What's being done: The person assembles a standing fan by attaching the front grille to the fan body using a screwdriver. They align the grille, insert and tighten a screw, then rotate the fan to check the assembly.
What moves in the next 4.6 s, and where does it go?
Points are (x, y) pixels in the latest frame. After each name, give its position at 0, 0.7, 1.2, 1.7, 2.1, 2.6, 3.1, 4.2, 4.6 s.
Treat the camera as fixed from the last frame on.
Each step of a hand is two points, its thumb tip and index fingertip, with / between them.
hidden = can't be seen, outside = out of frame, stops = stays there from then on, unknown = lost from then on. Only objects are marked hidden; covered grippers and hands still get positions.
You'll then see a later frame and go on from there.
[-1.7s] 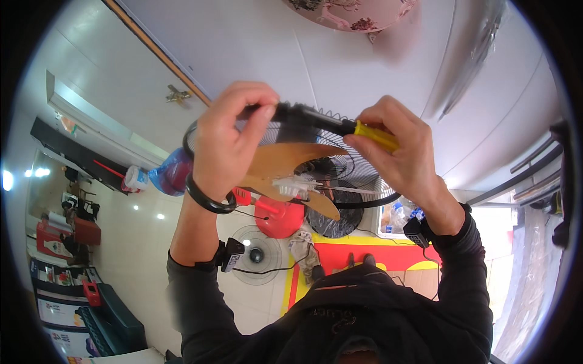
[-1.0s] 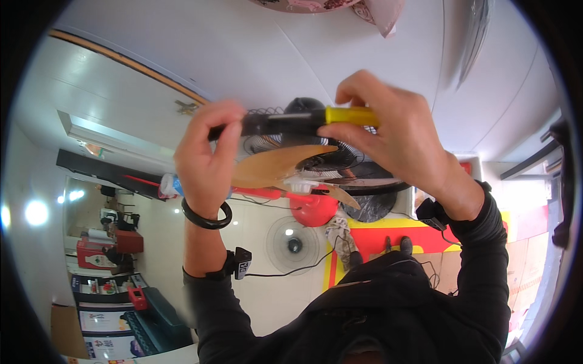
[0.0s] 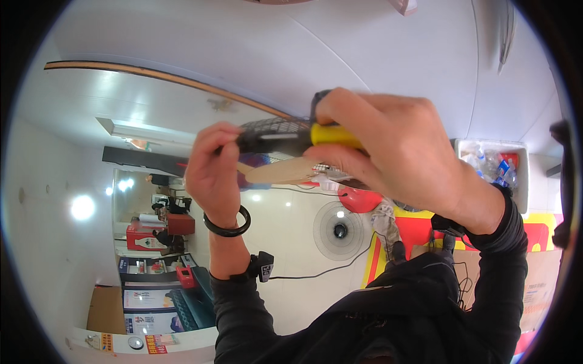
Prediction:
yellow-handled screwdriver: (319, 135) (322, 133) (325, 131) (309, 130) (310, 135) (335, 131) (347, 130) (346, 122) (349, 117)
black standing fan with orange blades: (305, 164) (306, 167) (304, 161) (264, 145) (267, 150) (294, 188) (285, 195) stops
left hand: (229, 145)/(230, 135) (233, 141)/(234, 133) (224, 145)/(228, 132) (216, 141)/(220, 131) (220, 144)/(225, 133) (244, 139)/(245, 131) (246, 135)/(245, 128) unknown
right hand: (333, 151)/(341, 133) (335, 146)/(335, 123) (341, 142)/(346, 124) (328, 145)/(335, 122) (334, 145)/(343, 126) (333, 140)/(346, 132) (334, 140)/(351, 128) (330, 125)/(343, 112) (332, 128)/(346, 115)

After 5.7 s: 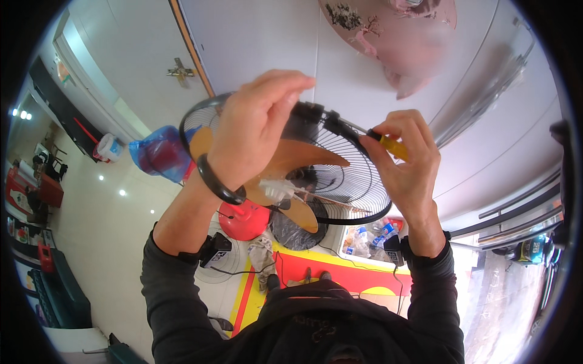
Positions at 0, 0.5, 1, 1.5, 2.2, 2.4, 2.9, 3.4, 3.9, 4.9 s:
black standing fan with orange blades: (284, 173) (279, 176) (286, 178) (287, 175) (291, 175) (292, 174) (295, 172) stops
left hand: (291, 94)/(305, 85) (291, 104)/(303, 89) (299, 107)/(300, 102) (298, 106)/(301, 100) (298, 108)/(302, 102) (295, 107)/(301, 101) (293, 106)/(299, 100) stops
right hand: (370, 138)/(382, 130) (367, 143)/(379, 132) (381, 149)/(380, 144) (371, 156)/(386, 145) (371, 148)/(383, 133) (376, 147)/(389, 131) (374, 150)/(382, 130) (375, 149)/(386, 128) (375, 148)/(385, 129) (370, 143)/(380, 125)

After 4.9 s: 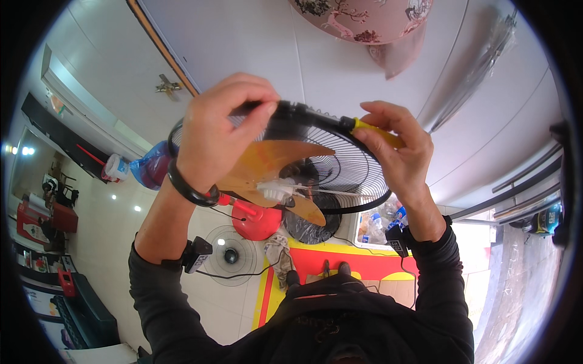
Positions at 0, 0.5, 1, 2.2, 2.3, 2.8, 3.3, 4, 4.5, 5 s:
yellow-handled screwdriver: (359, 126) (359, 124) (379, 152) (370, 151) (370, 152) (364, 150) (354, 147) (368, 143) (345, 129) (345, 129)
black standing fan with orange blades: (281, 174) (279, 174) (272, 178) (271, 177) (269, 177) (269, 177) (271, 177) (294, 177) (300, 163) (302, 163)
left hand: (265, 106)/(266, 98) (257, 103)/(269, 88) (239, 125)/(239, 102) (250, 120)/(250, 102) (249, 120)/(249, 101) (250, 122)/(250, 103) (255, 124)/(257, 104) (275, 126)/(278, 106) (251, 118)/(261, 101) (254, 119)/(265, 99)
right hand: (356, 131)/(363, 110) (363, 123)/(365, 108) (353, 158)/(361, 137) (356, 157)/(355, 133) (356, 155)/(353, 135) (354, 151)/(350, 131) (349, 144)/(333, 113) (354, 149)/(382, 134) (335, 138)/(359, 137) (334, 140)/(359, 138)

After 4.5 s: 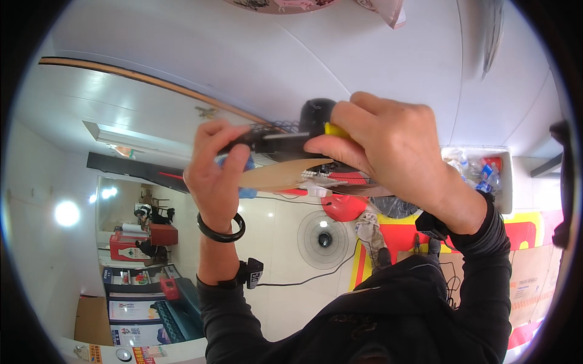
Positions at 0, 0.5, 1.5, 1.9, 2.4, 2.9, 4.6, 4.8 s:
yellow-handled screwdriver: (331, 130) (329, 131) (349, 120) (355, 129) (351, 134) (354, 127) (386, 118) (457, 160)
left hand: (240, 150)/(241, 131) (241, 151)/(240, 131) (258, 149)/(243, 138) (248, 148)/(241, 138) (249, 144)/(241, 137) (247, 143)/(240, 137) (226, 140)/(213, 119) (188, 170)/(177, 148)
right hand: (319, 146)/(354, 131) (317, 149)/(352, 134) (354, 134)/(339, 113) (361, 134)/(343, 112) (362, 140)/(342, 122) (362, 130)/(342, 103) (359, 143)/(372, 109) (419, 172)/(433, 135)

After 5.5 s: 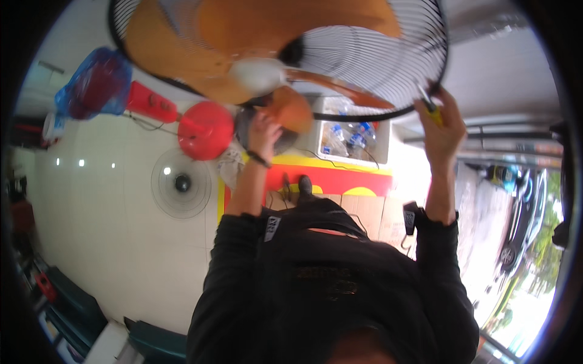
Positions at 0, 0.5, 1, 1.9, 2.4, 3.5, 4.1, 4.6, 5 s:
yellow-handled screwdriver: (432, 108) (443, 120) (444, 114) (419, 113) (428, 140) (462, 136) (475, 148) (474, 146) (481, 155)
black standing fan with orange blades: (269, 62) (285, 60) (288, 57) (274, 58) (273, 65) (295, 67) (295, 67) (297, 63) (293, 60)
left hand: (266, 121)/(261, 113) (263, 112)/(257, 108) (260, 105)/(255, 99) (264, 112)/(256, 106) (264, 108)/(255, 103) (269, 109)/(263, 104) (270, 109)/(264, 104) (267, 107)/(259, 102) (266, 108)/(259, 102)
right hand: (416, 105)/(429, 86) (429, 102)/(439, 88) (427, 100)/(441, 85) (408, 110)/(422, 103) (408, 129)/(420, 113) (446, 107)/(453, 95) (454, 117)/(460, 103) (458, 117)/(466, 112) (458, 122)/(466, 113)

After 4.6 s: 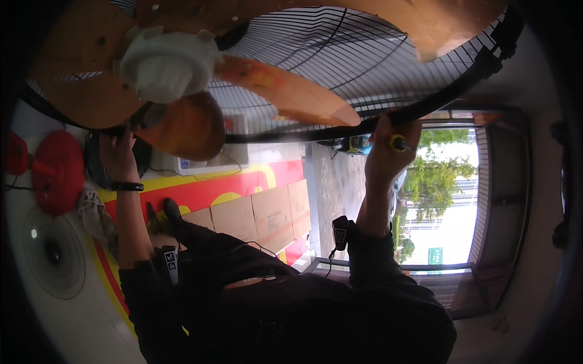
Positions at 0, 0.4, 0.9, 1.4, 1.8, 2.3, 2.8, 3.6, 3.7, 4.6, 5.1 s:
yellow-handled screwdriver: (398, 143) (411, 151) (410, 161) (412, 132) (403, 151) (380, 138) (367, 130) (364, 133) (374, 134) (150, 219) (148, 231)
black standing fan with orange blades: (176, 59) (173, 55) (167, 56) (167, 52) (157, 61) (176, 43) (174, 45) (177, 44) (206, 52) stops
round wire front grille: (52, 252) (52, 252) (52, 252) (52, 252) (52, 252) (52, 252) (52, 252) (52, 252) (52, 252) (52, 252) (64, 260)
left hand: (127, 127)/(116, 121) (125, 128)/(116, 121) (126, 126)/(119, 121) (124, 126)/(115, 121) (123, 129)/(114, 123) (55, 143)/(43, 135) unknown
right hand: (380, 118)/(389, 114) (386, 124)/(393, 116) (383, 131)/(395, 122) (379, 110)/(388, 100) (373, 117)/(383, 98) (365, 113)/(380, 92) (360, 105)/(368, 89) (357, 105)/(367, 89) (365, 108)/(369, 96) (149, 223)/(156, 225) (147, 236)/(154, 236)

